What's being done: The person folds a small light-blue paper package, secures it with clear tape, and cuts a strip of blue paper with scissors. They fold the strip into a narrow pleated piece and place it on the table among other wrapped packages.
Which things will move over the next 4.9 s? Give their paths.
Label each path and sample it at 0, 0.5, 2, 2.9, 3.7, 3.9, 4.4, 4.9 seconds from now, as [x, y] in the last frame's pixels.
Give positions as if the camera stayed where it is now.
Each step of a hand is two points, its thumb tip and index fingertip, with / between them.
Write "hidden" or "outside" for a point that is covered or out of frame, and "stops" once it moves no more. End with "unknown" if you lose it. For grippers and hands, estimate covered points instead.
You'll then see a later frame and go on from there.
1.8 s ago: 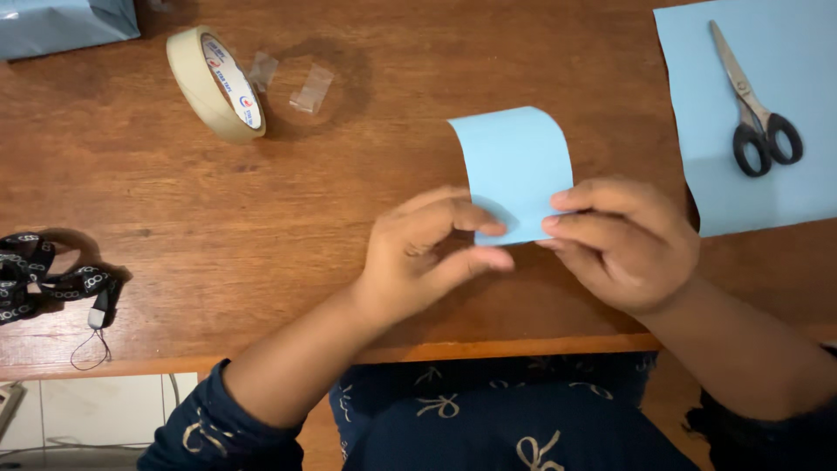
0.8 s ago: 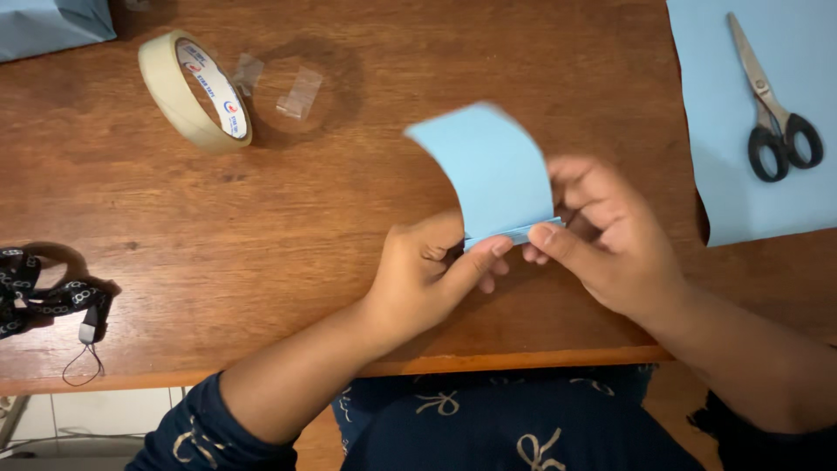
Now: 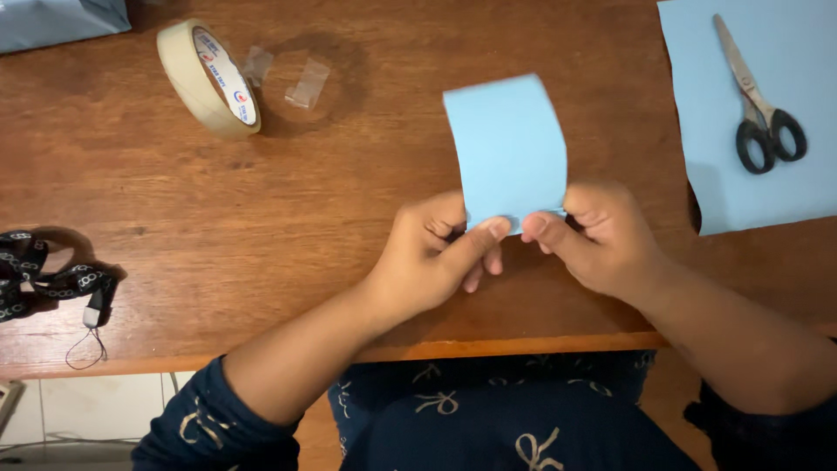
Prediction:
pleated light-blue paper strip: [510, 154] [515, 149] [507, 164] [504, 164] [525, 169] [531, 166] [524, 267] [512, 281]
left hand: [502, 226]/[510, 235] [498, 222]/[506, 211] [486, 213]/[463, 216] [495, 215]/[484, 216] [502, 234]/[495, 220] [495, 226]/[499, 208] [477, 222]/[503, 211] [506, 249]/[499, 226]
right hand: [527, 223]/[518, 221] [522, 231]/[524, 213] [526, 202]/[555, 208] [523, 201]/[524, 206] [518, 234]/[517, 246] [535, 222]/[515, 243] [546, 220]/[521, 216] [534, 244]/[526, 208]

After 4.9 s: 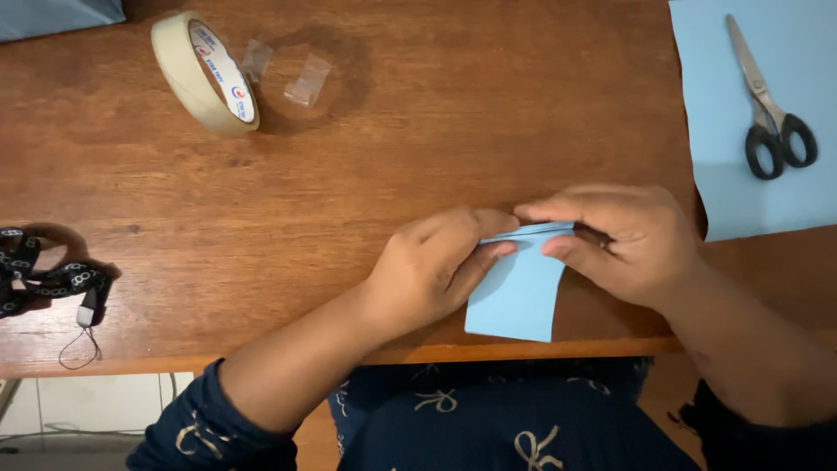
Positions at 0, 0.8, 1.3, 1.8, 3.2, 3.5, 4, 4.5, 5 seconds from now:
pleated light-blue paper strip: [518, 281] [515, 305] [535, 278] [546, 202] [545, 210] [538, 187] [520, 174] [534, 188] [516, 218]
left hand: [513, 249]/[507, 226] [508, 264]/[511, 250] [496, 228]/[484, 243] [496, 231]/[515, 197] [512, 249]/[511, 250] [509, 234]/[512, 237] [489, 202]/[508, 218] [498, 217]/[480, 179] [511, 243]/[519, 201]
right hand: [540, 244]/[533, 207] [518, 259]/[533, 250] [558, 210]/[536, 200] [542, 224]/[554, 206] [523, 253]/[526, 243] [529, 227]/[540, 243] [532, 230]/[523, 235] [575, 192]/[557, 198] [532, 242]/[543, 205]

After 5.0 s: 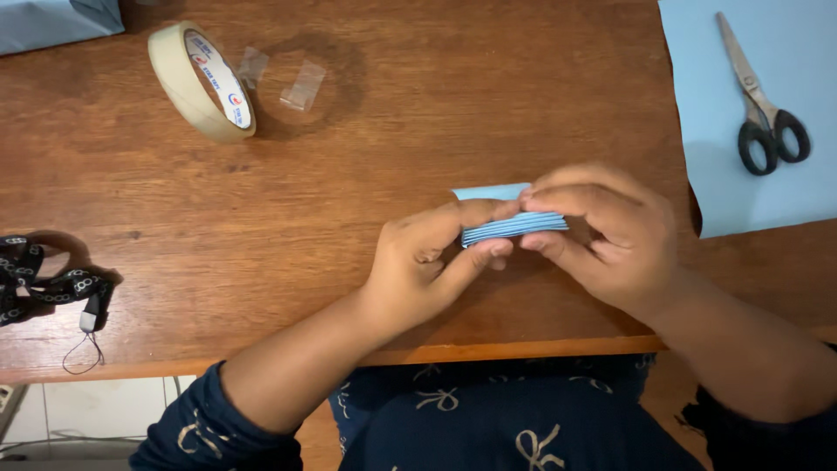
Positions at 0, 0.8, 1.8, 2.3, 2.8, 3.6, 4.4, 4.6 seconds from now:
pleated light-blue paper strip: [507, 218] [501, 217] [526, 184] [511, 194] [510, 165] [550, 178] [699, 119] [689, 119]
left hand: [504, 243]/[511, 202] [509, 242]/[509, 233] [506, 251]/[504, 218] [501, 235]/[476, 197] [503, 196]/[513, 184] [517, 181]/[530, 197] [659, 135]/[620, 118] [650, 134]/[609, 100]
right hand: [524, 242]/[534, 205] [517, 232]/[520, 219] [545, 223]/[553, 218] [527, 221]/[559, 158] [520, 193]/[518, 178] [572, 187]/[580, 206] [681, 150]/[684, 158] [671, 149]/[681, 164]

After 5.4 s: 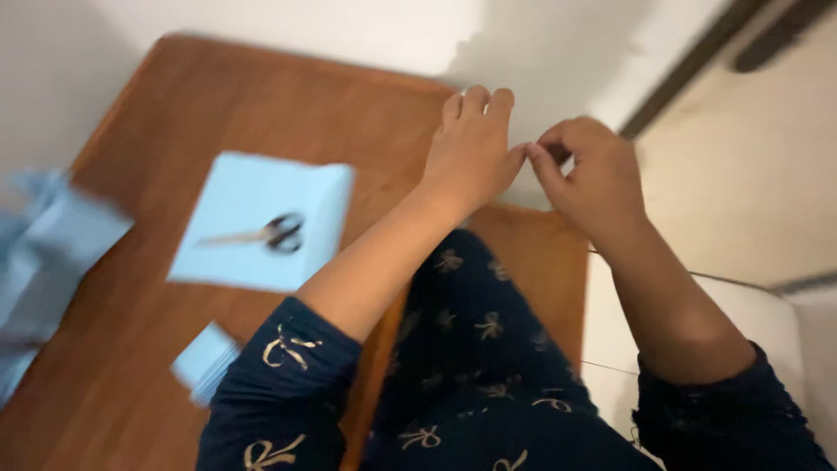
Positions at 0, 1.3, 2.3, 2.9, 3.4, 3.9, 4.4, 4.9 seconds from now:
cream door with metal lever handle: [745, 157] outside outside outside outside outside stops
left hand: [522, 152]/[505, 103] [788, 128]/[773, 70] [764, 120]/[773, 64] [745, 126]/[750, 73] [755, 102]/[793, 80] [671, 105]/[686, 121] [669, 122]/[686, 139] [654, 111]/[673, 127]
right hand: [530, 149]/[542, 149] [835, 59]/outside outside outside [734, 147]/[733, 133] [688, 160]/[704, 141] [692, 159]/[713, 141] [686, 148]/[702, 131]

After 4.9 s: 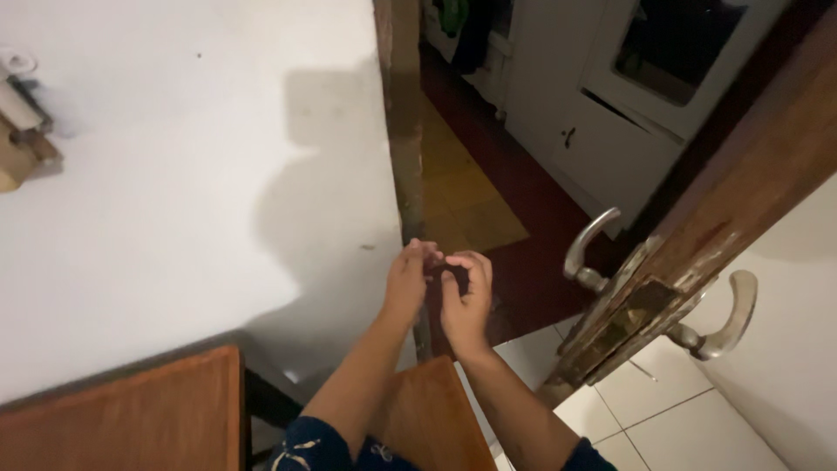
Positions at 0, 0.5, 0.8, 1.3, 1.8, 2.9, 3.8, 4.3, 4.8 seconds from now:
left hand: [415, 243]/[434, 247] [175, 338]/[217, 322] outside unknown
right hand: [447, 273]/[450, 261] [208, 368]/[203, 362] outside outside outside unknown

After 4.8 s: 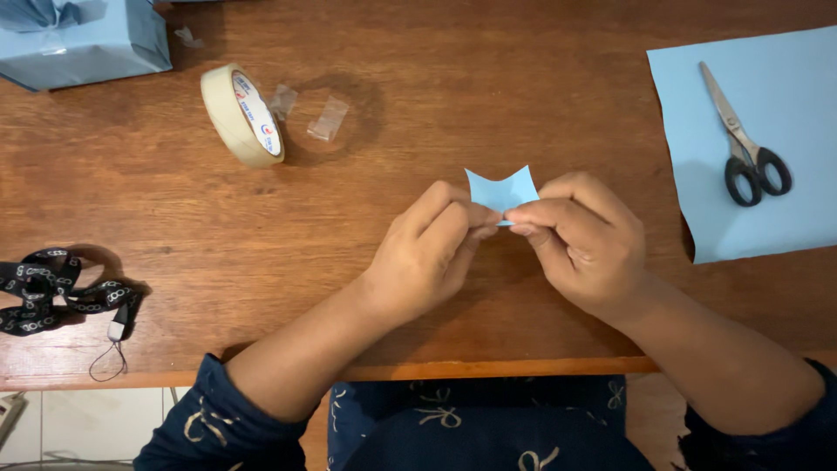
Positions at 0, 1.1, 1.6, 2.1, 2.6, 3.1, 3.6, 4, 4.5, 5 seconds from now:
pleated light-blue paper strip: [502, 196] [512, 198] [516, 183] [503, 210] [519, 254] [499, 247] [506, 240] [513, 256] [506, 238] [502, 226]
left hand: [483, 228]/[488, 221] [481, 225]/[464, 218] [480, 218]/[470, 202] [494, 232]/[499, 224] [470, 258]/[491, 232] [470, 249]/[498, 218] [508, 264]/[509, 213] [502, 259]/[498, 247] [500, 244]/[492, 234] [499, 239]/[496, 221]
right hand: [509, 218]/[514, 213] [514, 237]/[533, 232] [529, 211]/[531, 187] [519, 229]/[519, 224] [550, 255]/[525, 243] [514, 251]/[521, 229] [511, 249]/[519, 221] [514, 264]/[521, 243] [511, 243]/[514, 233] [511, 236]/[513, 214]

